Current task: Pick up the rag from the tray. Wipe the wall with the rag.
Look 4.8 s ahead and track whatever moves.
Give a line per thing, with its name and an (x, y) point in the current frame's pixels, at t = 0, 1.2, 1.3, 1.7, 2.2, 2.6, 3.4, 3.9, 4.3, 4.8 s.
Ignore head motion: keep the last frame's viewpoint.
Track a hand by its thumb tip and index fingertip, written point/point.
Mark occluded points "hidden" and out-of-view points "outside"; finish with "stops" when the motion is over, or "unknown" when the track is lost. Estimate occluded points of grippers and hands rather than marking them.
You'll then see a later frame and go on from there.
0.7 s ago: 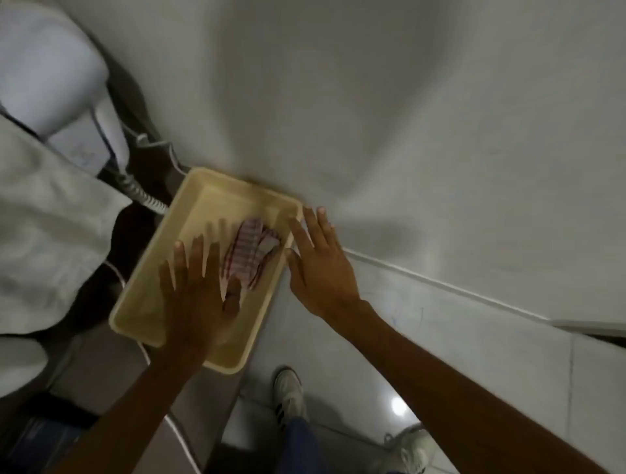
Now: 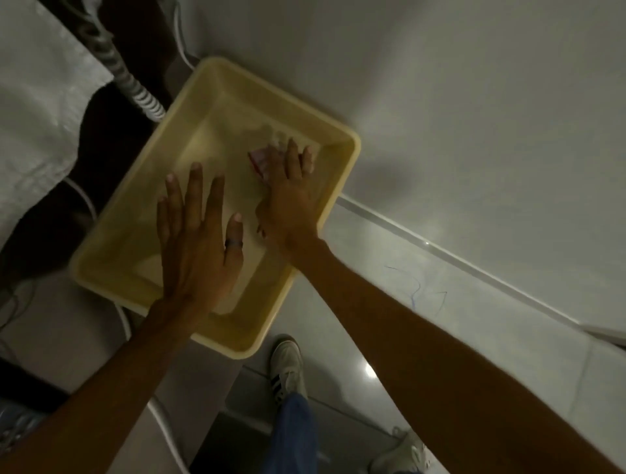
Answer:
red and white checkered rag: (276, 176) (423, 317) (430, 309) (426, 300) (416, 273) (404, 264) (395, 296) (423, 310) (404, 341) (428, 274)
left hand: (235, 215)/(211, 174) (370, 311)/(357, 289) stops
right hand: (274, 200)/(275, 147) (413, 328)/(426, 311) (418, 316)/(432, 300) (418, 312)/(427, 294) (407, 278)/(419, 262) (393, 271)/(406, 256) (394, 308)/(395, 289) (408, 312)/(427, 305) (400, 355)/(403, 337) (417, 276)/(430, 264)

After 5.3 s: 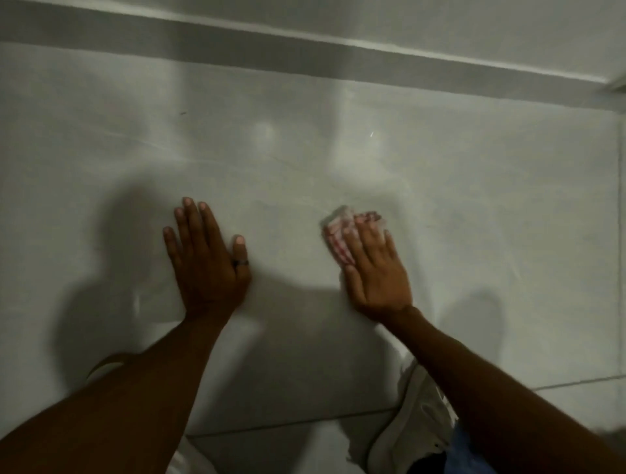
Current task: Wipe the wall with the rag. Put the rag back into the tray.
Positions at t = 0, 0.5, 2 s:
red and white checkered rag: (353, 236) (373, 121) hidden
right hand: (348, 263)/(346, 227) (352, 137)/(376, 107) unknown

